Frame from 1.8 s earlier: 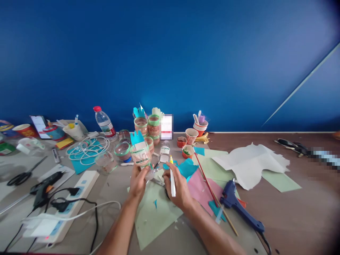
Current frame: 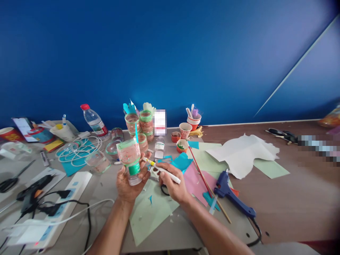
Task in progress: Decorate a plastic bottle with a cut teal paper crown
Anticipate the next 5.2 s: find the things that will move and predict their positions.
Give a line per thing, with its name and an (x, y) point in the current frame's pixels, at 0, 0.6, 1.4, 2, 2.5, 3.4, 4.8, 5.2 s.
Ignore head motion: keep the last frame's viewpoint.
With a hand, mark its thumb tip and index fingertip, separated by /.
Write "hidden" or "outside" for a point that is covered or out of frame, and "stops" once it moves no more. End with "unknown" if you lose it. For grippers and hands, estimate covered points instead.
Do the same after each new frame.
cut plastic bottle with teal paper crown: (130, 155) (140, 157) (138, 154) (132, 149) (133, 149) (115, 149) (119, 152) (120, 154)
white marker with yellow band: (163, 171) (167, 171) (176, 166) (165, 156) (161, 156) stops
left hand: (126, 165)/(140, 153) (135, 170)/(149, 156) (133, 168)/(147, 160) (134, 162)/(138, 157) (136, 162)/(138, 158) (127, 159)/(126, 156) (128, 164)/(130, 161) unknown
right hand: (161, 171)/(155, 167) (164, 168)/(156, 166) (170, 164)/(165, 158) (164, 166)/(161, 158) (170, 164)/(166, 162) (161, 167)/(157, 163) (153, 167)/(149, 162) (139, 157)/(140, 164)

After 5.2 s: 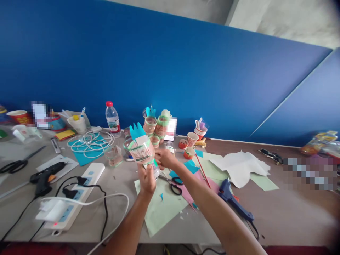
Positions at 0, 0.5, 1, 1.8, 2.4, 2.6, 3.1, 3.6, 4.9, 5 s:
cut plastic bottle with teal paper crown: (144, 148) (146, 151) (144, 151) (161, 151) (163, 151) (164, 151) (166, 151) stops
white marker with orange-yellow band: (131, 160) (131, 160) hidden hidden (190, 177) (184, 179) (185, 179) (185, 178) (189, 177) (189, 177)
right hand: (155, 155)/(156, 161) (155, 158)/(152, 165) (147, 152)/(151, 152) unknown

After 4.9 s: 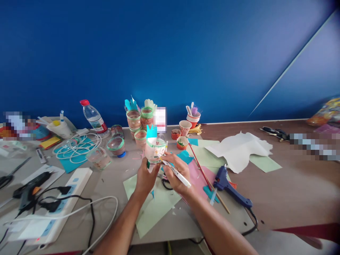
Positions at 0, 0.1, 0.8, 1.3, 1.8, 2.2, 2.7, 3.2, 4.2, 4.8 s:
cut plastic bottle with teal paper crown: (155, 149) (154, 150) (155, 149) (152, 148) (148, 147) (134, 145) (135, 144) (135, 145) (131, 145) (130, 144)
white marker with yellow band: (166, 149) (166, 149) (166, 149) (166, 149) (166, 149) (166, 149) (166, 149) (166, 149) (149, 166) (163, 174)
white marker with orange-yellow band: hidden hidden hidden hidden hidden (165, 169) (158, 175) (147, 187) stops
left hand: (157, 163)/(153, 158) (157, 163)/(153, 158) (157, 163)/(154, 158) (157, 161)/(153, 156) (153, 159)/(150, 156) (143, 155)/(141, 153) (143, 156)/(142, 154) (143, 156)/(144, 154) (133, 160)/(144, 153) (134, 157)/(144, 152)
right hand: (166, 165)/(159, 160) (166, 165)/(159, 160) (170, 162)/(163, 156) (171, 162)/(166, 157) (168, 162)/(164, 157) (162, 165)/(159, 156) (162, 175)/(156, 166) (161, 163)/(161, 157) (151, 173)/(148, 171) (159, 162)/(157, 165)

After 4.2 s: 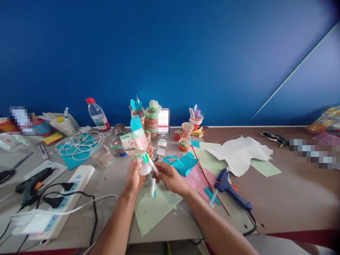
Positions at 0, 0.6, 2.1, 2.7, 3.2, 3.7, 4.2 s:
cut plastic bottle with teal paper crown: (136, 144) (135, 143) (160, 150) (162, 151) (162, 152) (162, 151) (158, 148)
white marker with yellow band: (153, 166) (166, 173) (187, 173) (187, 172) (186, 171) (188, 170) (187, 169)
left hand: (138, 159)/(148, 152) (139, 156)/(148, 152) (161, 163)/(160, 158) (162, 164)/(159, 157) (162, 165)/(159, 158) (162, 164)/(159, 158) (160, 161)/(159, 157)
right hand: (154, 172)/(151, 170) (163, 161)/(161, 165) (173, 162)/(172, 159) (177, 162)/(174, 160) (176, 161)/(173, 160) (177, 159)/(175, 158) (177, 160)/(175, 158)

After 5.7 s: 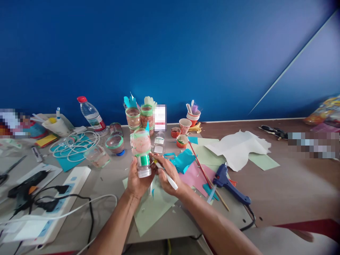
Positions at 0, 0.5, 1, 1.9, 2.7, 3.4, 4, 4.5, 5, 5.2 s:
cut plastic bottle with teal paper crown: (141, 147) (136, 142) (133, 142) (129, 144) (132, 142) (159, 153) (162, 153) (174, 171) (150, 146) (150, 147)
white marker with teal band: (189, 109) (189, 109) (189, 109) hidden (187, 87) hidden hidden (196, 140) (198, 145) (185, 159)
left hand: (136, 155)/(150, 154) (135, 152)/(144, 152) (137, 154)/(139, 154) (136, 155)/(140, 156) (137, 155)/(142, 154) (150, 165)/(163, 168) (155, 164)/(165, 172) (162, 175)/(168, 177) (158, 160)/(157, 155) (158, 159)/(154, 155)
right hand: (158, 169)/(152, 157) (160, 165)/(156, 157) (175, 140)/(171, 138) (187, 109)/(190, 107) (199, 82)/(194, 83) (166, 152)/(167, 156) (166, 152)/(166, 158) (192, 139)/(190, 147) (193, 144)/(192, 144) (178, 158)/(173, 154)

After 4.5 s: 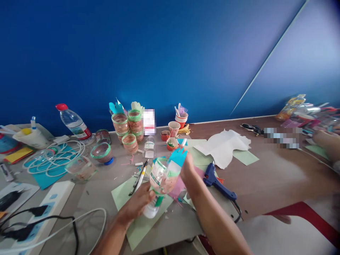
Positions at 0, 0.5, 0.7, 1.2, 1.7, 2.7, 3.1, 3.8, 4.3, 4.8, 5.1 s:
cut plastic bottle with teal paper crown: (164, 178) (139, 153) (139, 154) (144, 154) stops
white marker with teal band: (183, 144) (184, 150) (172, 165) (164, 179) (164, 179) (167, 178) (169, 175) (170, 171) (172, 170) (170, 175) (170, 175)
left hand: (151, 184)/(158, 184) (148, 167)/(147, 162) (148, 166)/(144, 162) (151, 168)/(146, 165) (150, 170)/(146, 166) (150, 168)/(145, 163) (151, 168)/(146, 162) (150, 168)/(146, 163) (152, 168)/(148, 162) (152, 169)/(147, 164) (151, 169)/(147, 164)
right hand: (180, 143)/(179, 151) (181, 149)/(180, 148) (166, 164)/(162, 161) (158, 179)/(152, 170) (158, 178)/(152, 170) (160, 175)/(157, 167) (162, 172)/(158, 165) (164, 167)/(161, 162) (166, 166)/(162, 163) (163, 170)/(160, 163) (162, 171)/(159, 164)

